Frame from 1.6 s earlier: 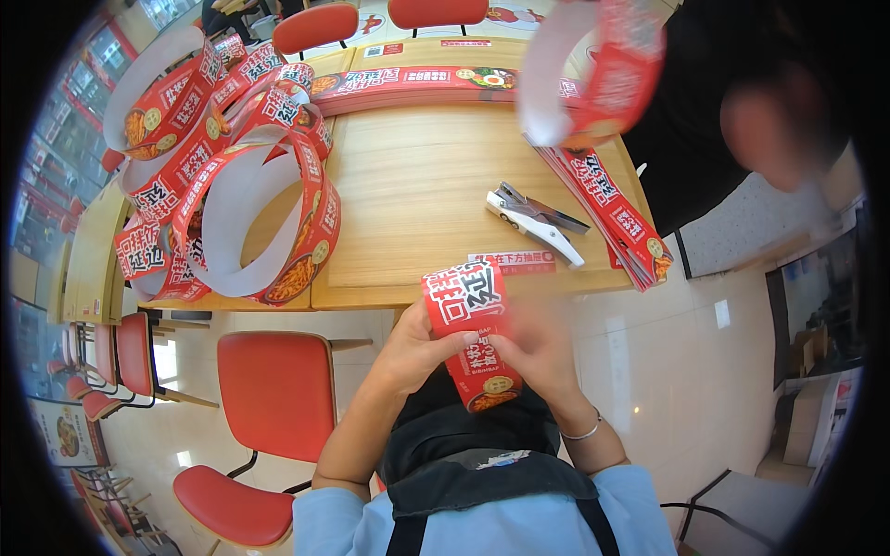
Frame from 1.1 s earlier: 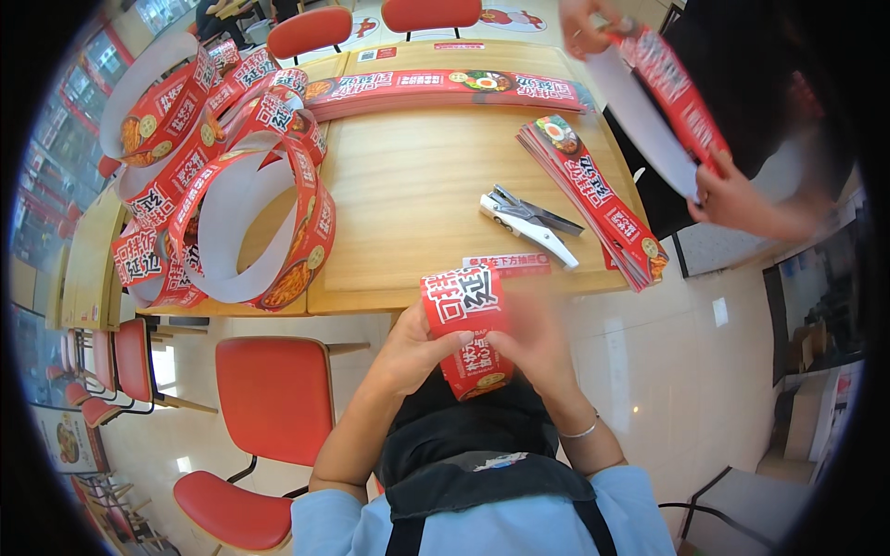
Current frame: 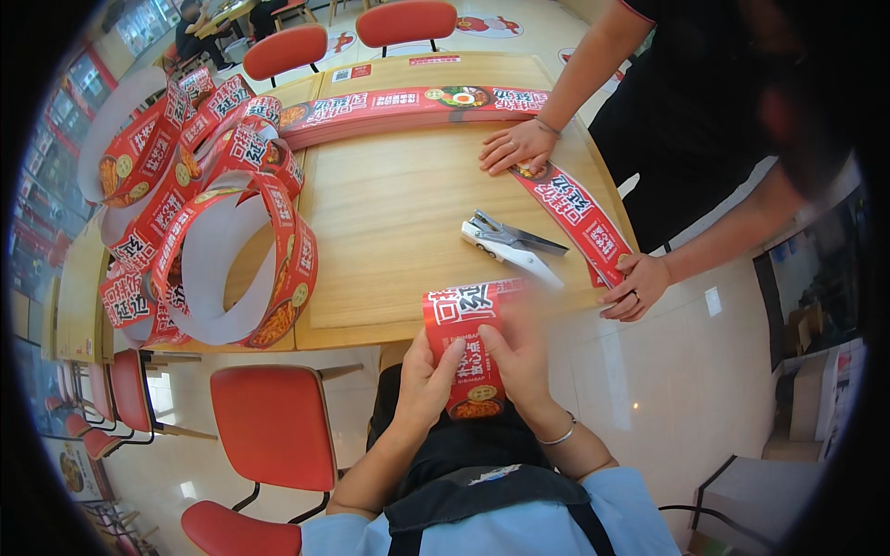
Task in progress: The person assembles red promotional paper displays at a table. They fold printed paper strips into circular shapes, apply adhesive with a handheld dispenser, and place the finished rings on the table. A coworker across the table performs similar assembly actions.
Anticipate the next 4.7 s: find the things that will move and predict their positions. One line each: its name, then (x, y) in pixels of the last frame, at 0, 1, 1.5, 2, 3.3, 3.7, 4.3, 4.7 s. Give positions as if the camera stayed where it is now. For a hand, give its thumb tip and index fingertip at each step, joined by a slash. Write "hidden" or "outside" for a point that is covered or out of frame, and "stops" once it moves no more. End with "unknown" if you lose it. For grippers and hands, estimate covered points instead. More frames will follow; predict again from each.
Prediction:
white plier stapler: (513, 247) (532, 265) (504, 369) (501, 374) (480, 371) (482, 369) (486, 366) (486, 360)
red printed paper strip: (470, 346) (412, 355) (426, 360) (420, 359) (430, 352) (431, 351) (433, 355) (436, 359)
left hand: (461, 341)/(459, 318) (403, 331)/(410, 323) (425, 342)/(430, 335) (423, 345)/(422, 337) (433, 349)/(430, 332) (438, 344)/(430, 329) (438, 345)/(436, 333) (442, 343)/(439, 334)
right hand: (481, 327)/(487, 317) (531, 323)/(525, 301) (518, 395)/(510, 357) (518, 396)/(509, 354) (487, 386)/(487, 348) (495, 386)/(494, 349) (498, 381)/(501, 351) (494, 374)/(503, 355)

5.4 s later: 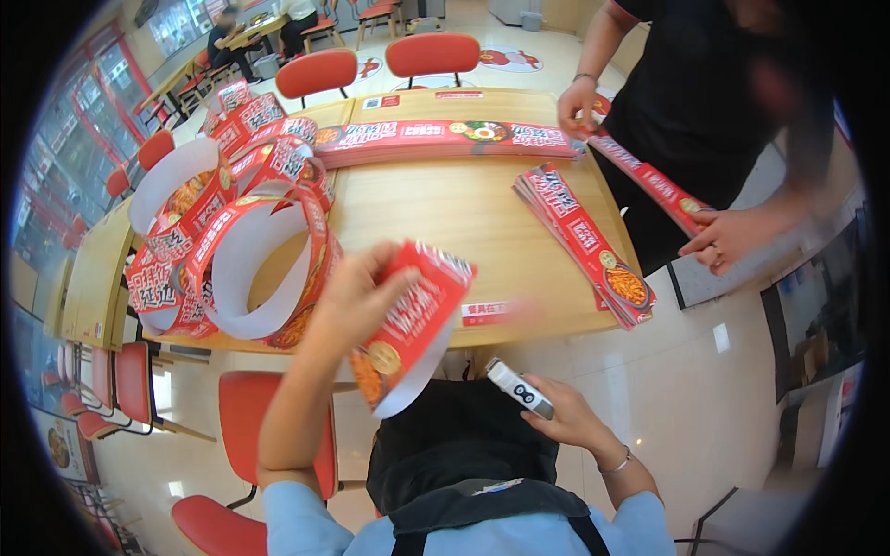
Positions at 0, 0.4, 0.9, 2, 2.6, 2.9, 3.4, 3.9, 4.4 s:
white plier stapler: (520, 391) (501, 389) (454, 364) (405, 294) stops
red printed paper strip: (412, 325) (439, 182) (636, 146) (636, 146) (636, 146) (636, 146) (636, 146) (636, 146) hidden
red printed paper strip: hidden hidden hidden hidden (387, 130) (417, 129) (411, 119) (406, 114) (337, 83)
left hand: (415, 273)/(417, 264) (496, 199)/(488, 184) (428, 140)/(415, 129) (402, 332)/(397, 319) (396, 335)/(396, 325) (383, 331)/(381, 316) (382, 329)/(383, 317) (387, 326)/(383, 318) (321, 322)/(333, 262)
right hand: (525, 416)/(526, 379) (513, 413)/(515, 372) (484, 377)/(477, 335) (217, 401)/(210, 445) (359, 115)/(377, 107) (414, 137)/(425, 128) (416, 123)/(418, 115) (409, 110)/(413, 107) (394, 72)/(395, 65)

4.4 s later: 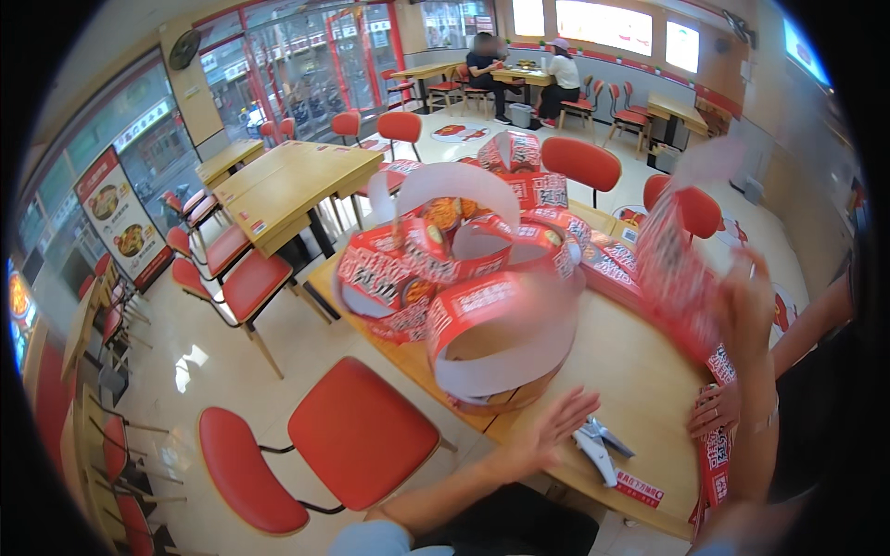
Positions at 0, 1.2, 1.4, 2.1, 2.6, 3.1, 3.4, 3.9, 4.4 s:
red printed paper strip: (681, 264) (493, 545) outside (551, 554) outside (577, 526) (584, 511) (588, 524) (593, 511)
left hand: (560, 444)/(587, 397) outside/(491, 542) outside outside outside/(570, 550) (550, 523)/(550, 509) (567, 510)/(570, 499) (590, 496)/(605, 495) (598, 471)/(614, 469)
right hand: (713, 278)/(718, 275) outside outside outside/(642, 525) (591, 526)/(606, 519) (611, 491)/(614, 474) (624, 524)/(620, 509) (580, 536)/(598, 516) (590, 528)/(600, 514)

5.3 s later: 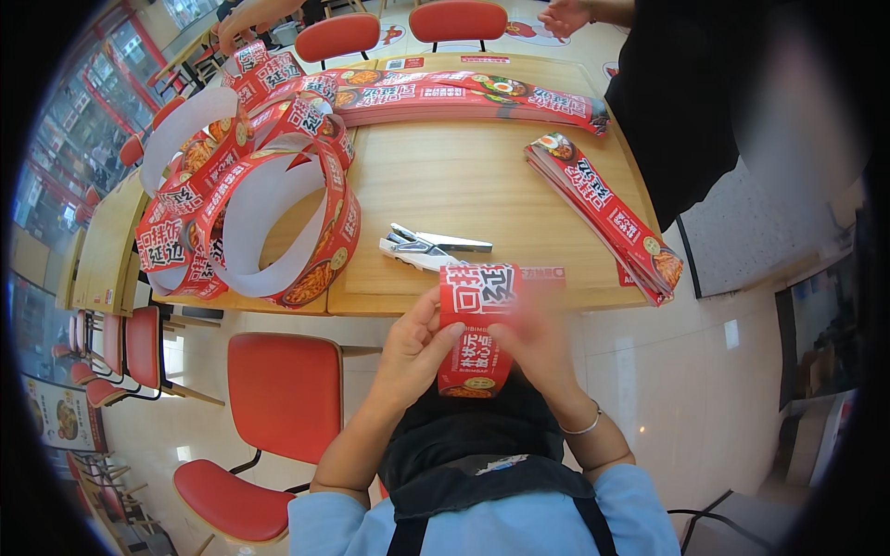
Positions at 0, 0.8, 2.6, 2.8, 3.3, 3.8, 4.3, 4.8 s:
white plier stapler: (428, 249) (428, 249) (506, 372) (502, 369) (495, 371) (488, 373) (484, 369) (480, 370)
red printed paper strip: (476, 328) (479, 332) (397, 339) (421, 340) (426, 341) (427, 338) (428, 346) (433, 349)
left hand: (464, 327)/(462, 282) (466, 327)/(464, 279) (388, 320)/(393, 313) (418, 324)/(420, 318) (425, 332)/(422, 329) (427, 334)/(419, 330) (432, 340)/(426, 338) (437, 344)/(439, 323)
right hand: (491, 327)/(492, 306) (495, 324)/(492, 305) (523, 413)/(498, 377) (508, 409)/(495, 372) (504, 394)/(498, 351) (501, 394)/(494, 347) (494, 391)/(491, 342) (488, 390)/(488, 347)

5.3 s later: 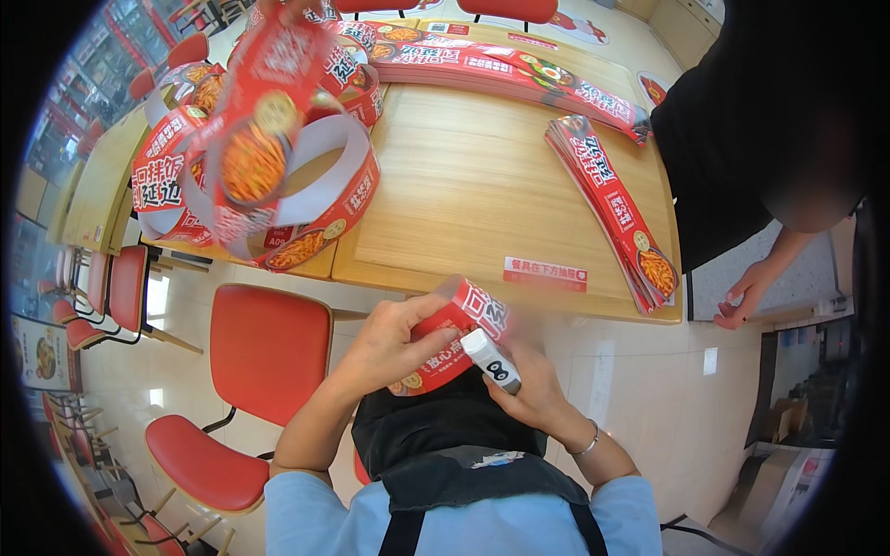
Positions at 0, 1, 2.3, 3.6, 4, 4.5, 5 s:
white plier stapler: (491, 361) (513, 346) (512, 352) (464, 216) stops
red printed paper strip: (448, 336) (472, 328) (462, 320) (492, 100) (476, 125) stops
red printed paper strip: hidden hidden hidden hidden (468, 60) (499, 49) (482, 29)
left hand: (456, 331)/(459, 312) (477, 325)/(479, 305) (455, 315)/(454, 290) (489, 187)/(487, 166) (450, 256)/(450, 225) (445, 263)/(447, 243) (439, 252)/(442, 235)
right hand: (489, 382)/(499, 343) (498, 360)/(512, 332) (521, 360)/(546, 315) (468, 138)/(466, 133) (458, 48)/(471, 43) (505, 44)/(512, 45) (488, 9)/(496, 9)

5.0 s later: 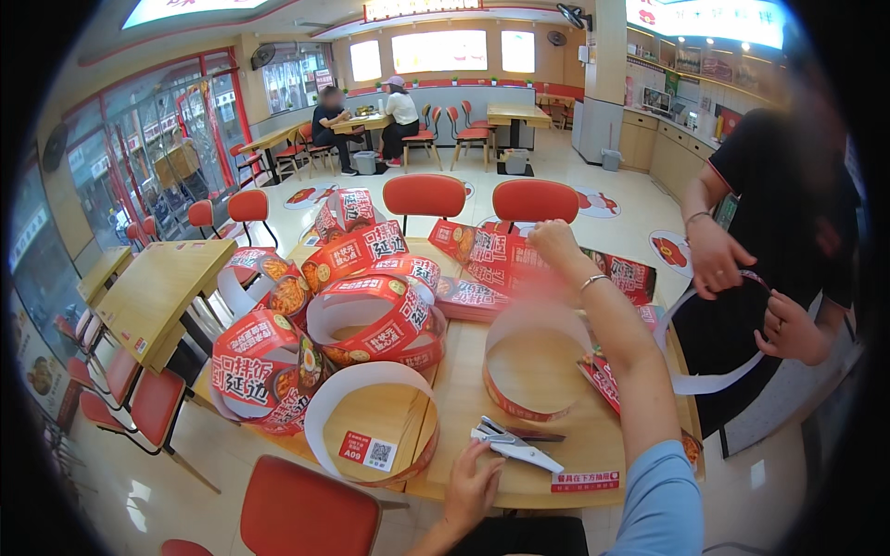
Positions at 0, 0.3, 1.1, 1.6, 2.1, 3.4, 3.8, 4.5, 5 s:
red printed paper strip: (526, 261) (518, 235) (515, 545) outside (525, 554) (553, 525) (553, 523) (554, 510) (558, 512)
red printed paper strip: hidden (525, 286) (603, 333) stops
left hand: (497, 471)/(500, 460) (460, 425)/(469, 391) outside (252, 496)/(260, 489) (470, 542)/(474, 527) (549, 539)/(544, 507) (534, 509)/(552, 492) (529, 485)/(549, 471) (533, 487)/(555, 473)
right hand: (531, 241)/(537, 240) (527, 217)/(531, 214) (664, 500)/(650, 473) (613, 495)/(603, 492) (576, 517)/(574, 511) (565, 531)/(574, 515) (566, 527)/(567, 511) (566, 512)/(578, 497) (570, 511)/(578, 507)

